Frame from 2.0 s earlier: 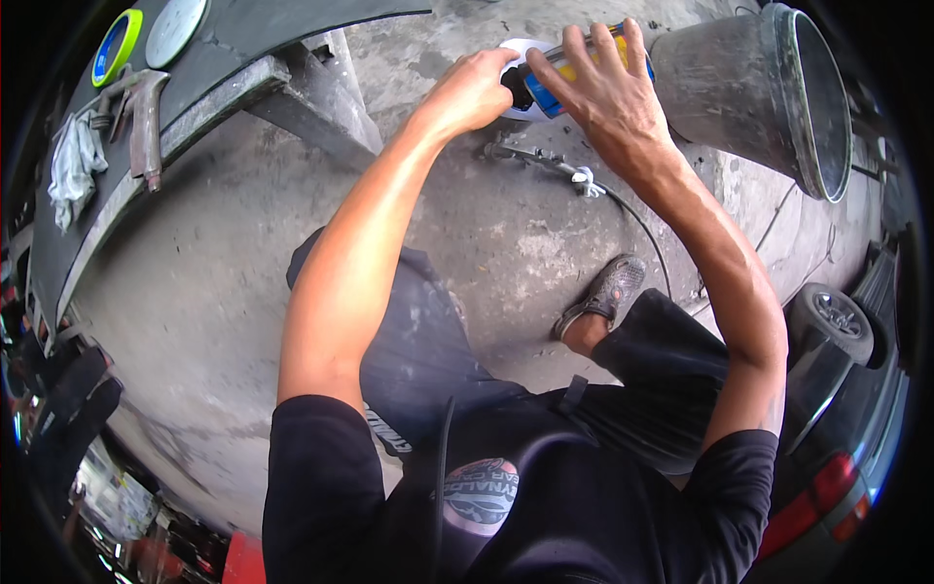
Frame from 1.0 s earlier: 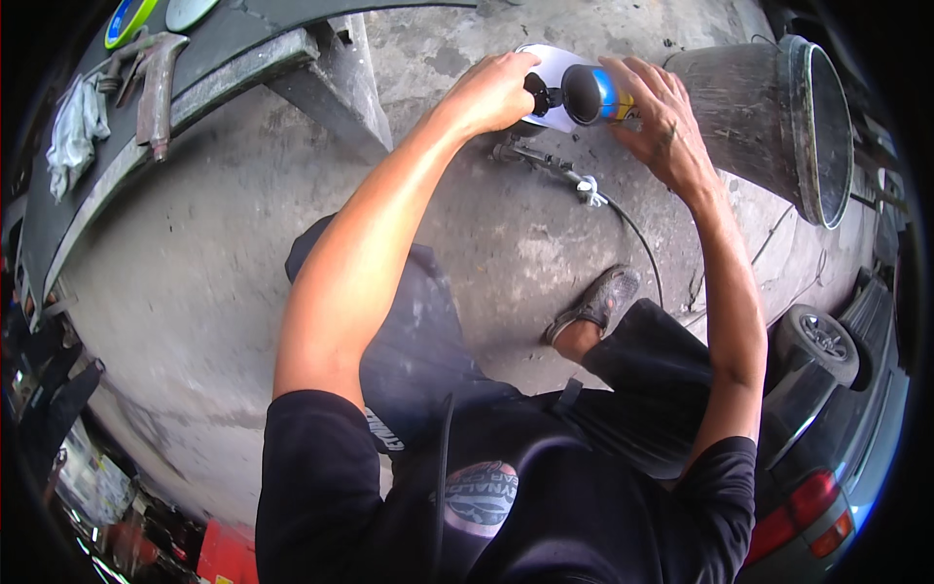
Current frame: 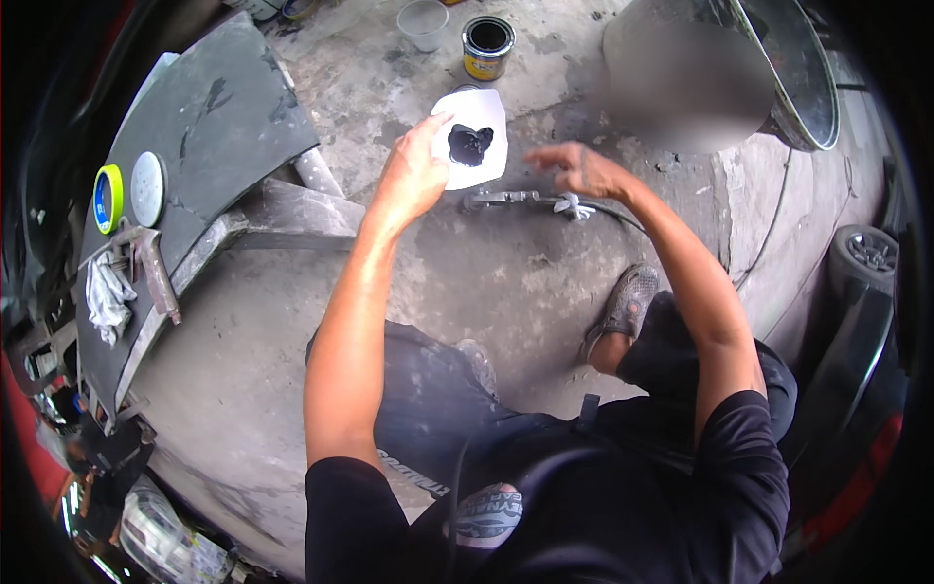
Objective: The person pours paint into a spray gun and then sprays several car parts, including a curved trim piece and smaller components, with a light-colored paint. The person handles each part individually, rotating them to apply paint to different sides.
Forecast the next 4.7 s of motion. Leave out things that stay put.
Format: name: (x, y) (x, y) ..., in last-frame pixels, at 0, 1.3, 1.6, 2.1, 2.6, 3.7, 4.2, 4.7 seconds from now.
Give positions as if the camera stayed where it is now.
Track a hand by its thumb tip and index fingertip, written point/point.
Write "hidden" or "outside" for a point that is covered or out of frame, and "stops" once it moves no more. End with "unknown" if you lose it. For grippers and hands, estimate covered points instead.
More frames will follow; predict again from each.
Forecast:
white paper paint strainer: (470, 139) (471, 149) (464, 144) (454, 134) (469, 147) (545, 68) (484, 10) (495, 21)
spray gun with metal cup: (508, 197) (501, 202) (501, 200) (500, 200) (498, 203) (571, 140) (578, 114) (585, 135)
left hand: (431, 161)/(449, 114) (447, 170)/(449, 155) (450, 168)/(443, 154) (441, 161)/(436, 147) (449, 175)/(448, 161) (532, 89)/(528, 78) (478, 23)/(466, 17) (499, 47)/(476, 10)
right hand: (566, 185)/(528, 156) (525, 214)/(499, 193) (524, 210)/(497, 191) (522, 210)/(498, 190) (524, 215)/(501, 194) (575, 158)/(562, 139) (587, 132)/(571, 112) (592, 157)/(586, 137)

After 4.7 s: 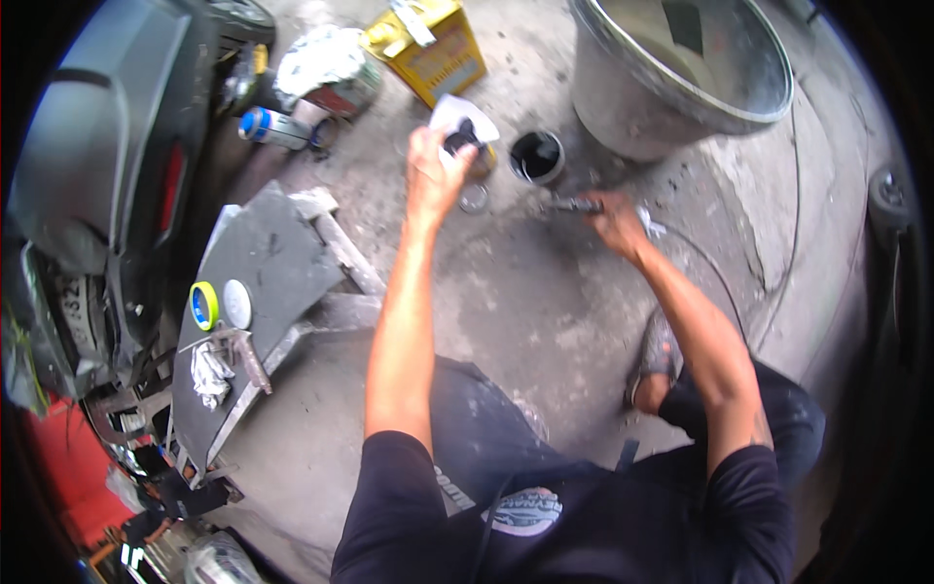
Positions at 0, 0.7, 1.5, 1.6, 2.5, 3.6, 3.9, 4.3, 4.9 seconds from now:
spray gun with metal cup: (566, 203) (593, 208) (567, 276) (560, 291) (522, 336) (531, 311) (555, 292) (555, 289) (527, 306)
white rag: (210, 374) (210, 374) (432, 311) (422, 287) (439, 297) (452, 245) (468, 239) (464, 223) (464, 223)
round white spray cup lid: (236, 304) (236, 304) (236, 304) (236, 304) (236, 304) (236, 304) (236, 304) (237, 301) (421, 305)
left hand: (473, 151)/(446, 123) (252, 274)/(239, 257) (405, 318)/(416, 298) (387, 287)/(403, 268) (440, 318)/(427, 306) (461, 254)/(442, 244) (455, 260)/(435, 238) (252, 301)/(220, 288) (445, 342)/(405, 283)
right hand: (589, 216)/(580, 199) (608, 224)/(600, 207) (591, 291)/(584, 272) (585, 302)/(575, 284) (558, 338)/(533, 327) (561, 321)/(548, 303) (577, 306)/(569, 288) (578, 306)/(569, 286) (560, 316)/(546, 297)

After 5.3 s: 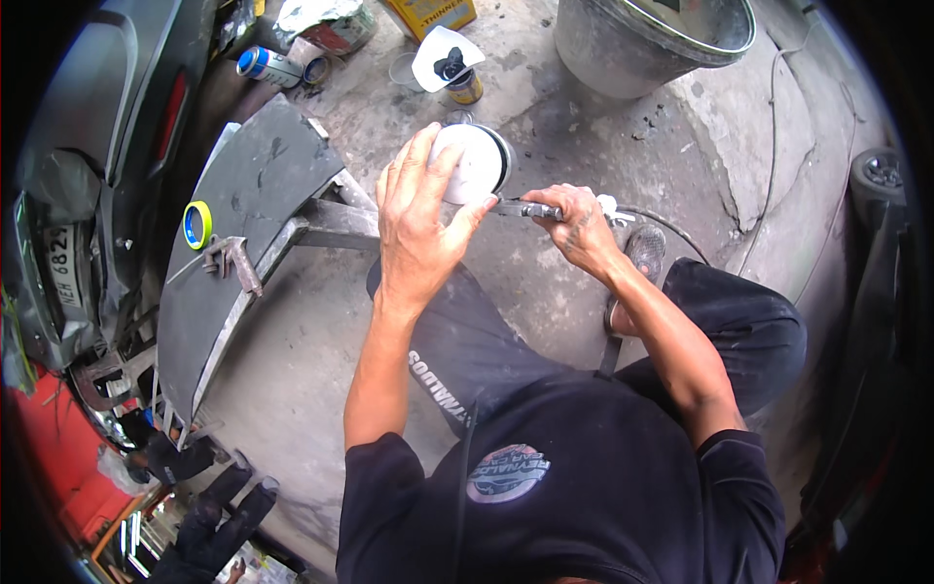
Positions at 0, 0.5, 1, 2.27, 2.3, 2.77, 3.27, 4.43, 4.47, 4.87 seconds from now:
spray gun with metal cup: (524, 209) (514, 219) (799, 460) hidden hidden hidden hidden hidden hidden hidden
round white spray cup lid: (467, 164) (435, 170) hidden hidden hidden hidden hidden hidden hidden hidden
left hand: (488, 204)/(458, 145) (479, 213)/(426, 150) unknown
right hand: (546, 220)/(527, 202) (545, 229)/(513, 207) (766, 487)/(793, 400) unknown

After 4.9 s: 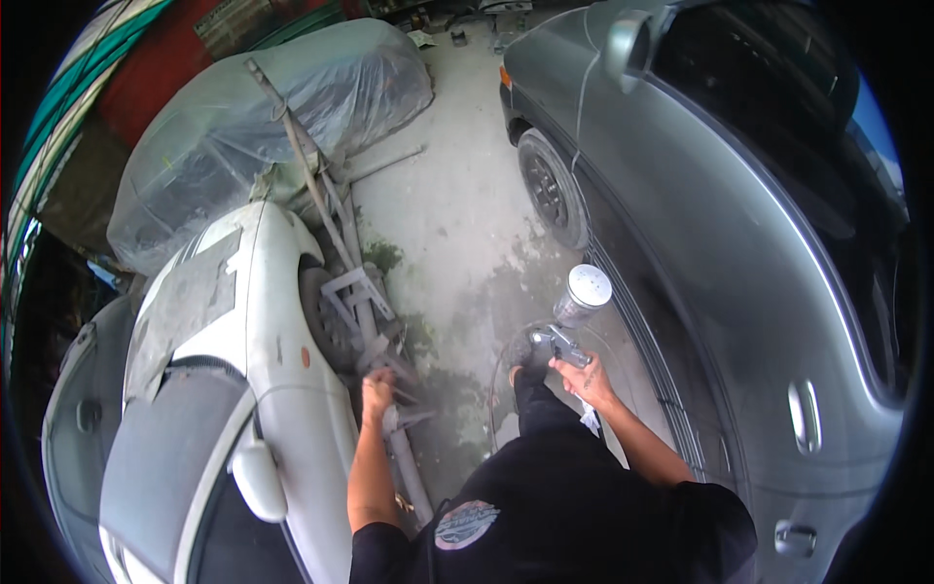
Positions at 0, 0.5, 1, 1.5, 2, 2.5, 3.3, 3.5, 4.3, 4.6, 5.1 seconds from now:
spray gun with metal cup: (562, 343) (483, 153) (467, 78) (467, 36) (460, 14) (458, 6) outside outside outside stops
round white spray cup lid: (590, 285) (496, 119) (484, 58) (481, 22) (474, 3) outside outside outside outside stops
left hand: (400, 372)/(406, 372) (425, 318)/(429, 330) (413, 118)/(418, 128) (462, 56)/(469, 62) (461, 29)/(465, 30) (460, 20)/(462, 21) (461, 9)/(463, 11) outside/(453, 1) outside outside (452, 23)/(453, 26)
right hand: (563, 363)/(566, 368) (480, 162)/(482, 167) (462, 80)/(467, 86) (462, 37)/(466, 41) (456, 16)/(459, 19) (454, 6)/(457, 9) (461, 0)/(463, 3) (461, 0)/(463, 3) outside/(471, 2) stops

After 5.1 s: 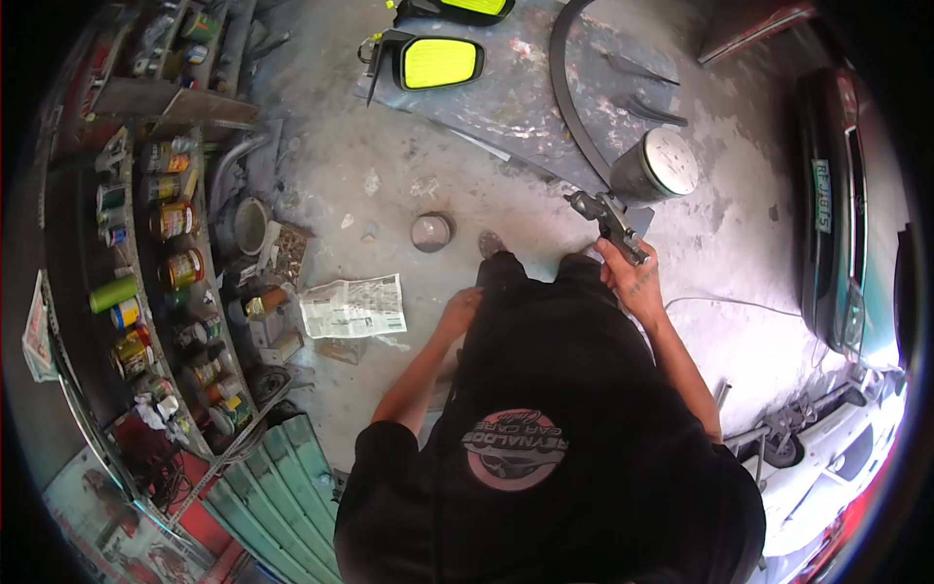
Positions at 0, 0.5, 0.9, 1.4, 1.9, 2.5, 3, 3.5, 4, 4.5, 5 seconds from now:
spray gun with metal cup: (607, 219) (632, 219) (649, 224) (638, 221) (583, 228) (561, 220) (558, 214) (565, 217) (574, 225) (574, 229) (632, 275)
round white spray cup lid: (670, 161) (692, 159) (709, 167) (703, 167) (653, 168) (629, 155) (625, 143) (636, 155) (650, 169) (651, 178) (710, 257)
left hand: (482, 300)/(486, 295) (439, 377)/(442, 377) (411, 409)/(415, 408) (417, 396)/(422, 396) (420, 370)/(425, 370) (424, 357)/(429, 358) (426, 349)/(431, 351) (418, 343)/(422, 345) (413, 336)/(417, 339) (409, 331)/(412, 334) (420, 317)/(421, 321)
right hand: (600, 241)/(603, 253) (626, 243)/(628, 254) (647, 249)/(649, 259) (634, 247)/(636, 259) (578, 252)/(583, 263) (554, 245)/(562, 257) (552, 239)/(560, 247) (555, 242)/(560, 247) (561, 247)/(564, 250) (561, 254)/(564, 257) (614, 284)/(614, 292)

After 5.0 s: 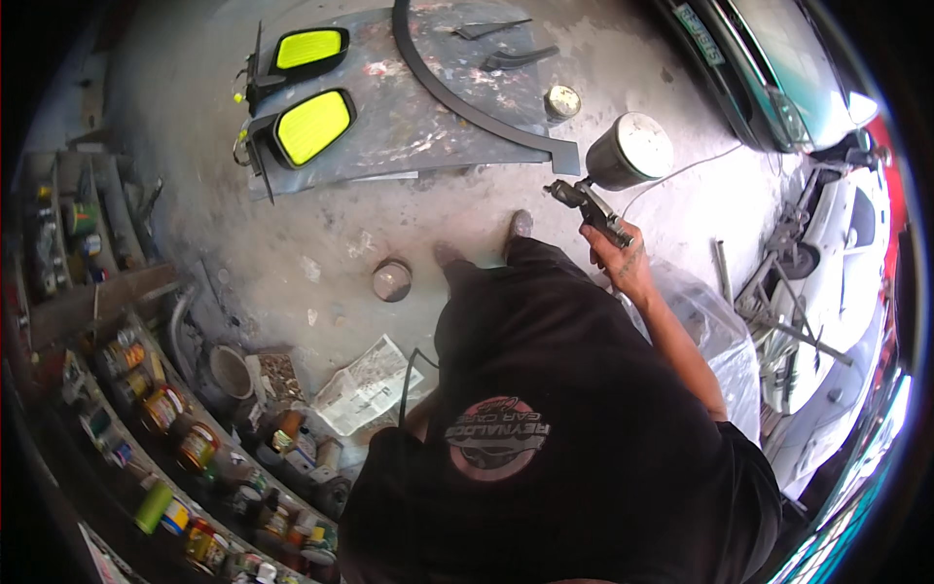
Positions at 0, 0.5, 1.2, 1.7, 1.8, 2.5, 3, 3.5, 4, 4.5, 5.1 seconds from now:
spray gun with metal cup: (590, 206) (617, 161) (580, 131) (570, 120) (569, 119) (572, 122) (583, 120) (612, 117) (646, 132) (653, 126) (599, 106)
round white spray cup lid: (644, 145) (664, 113) (642, 110) (635, 110) (637, 110) (634, 108) (640, 104) (660, 99) (690, 113) (695, 107) (638, 68)
left hand: (432, 362)/(435, 363) (468, 223)/(469, 220) (480, 68)/(478, 57) (487, 72)/(482, 67) (492, 70)/(485, 66) (485, 81)/(482, 71) (460, 73)/(452, 60) (599, 179)/(600, 195) (636, 190)/(638, 199) (642, 188)/(644, 194) (607, 178)/(608, 185)
right hand: (580, 225)/(584, 230) (609, 179)/(605, 184) (575, 148)/(575, 147) (560, 134)/(568, 125) (560, 135)/(570, 125) (564, 134)/(573, 129) (576, 129)/(581, 131) (605, 123)/(605, 137) (640, 138)/(639, 151) (645, 135)/(644, 146) (599, 118)/(596, 124)

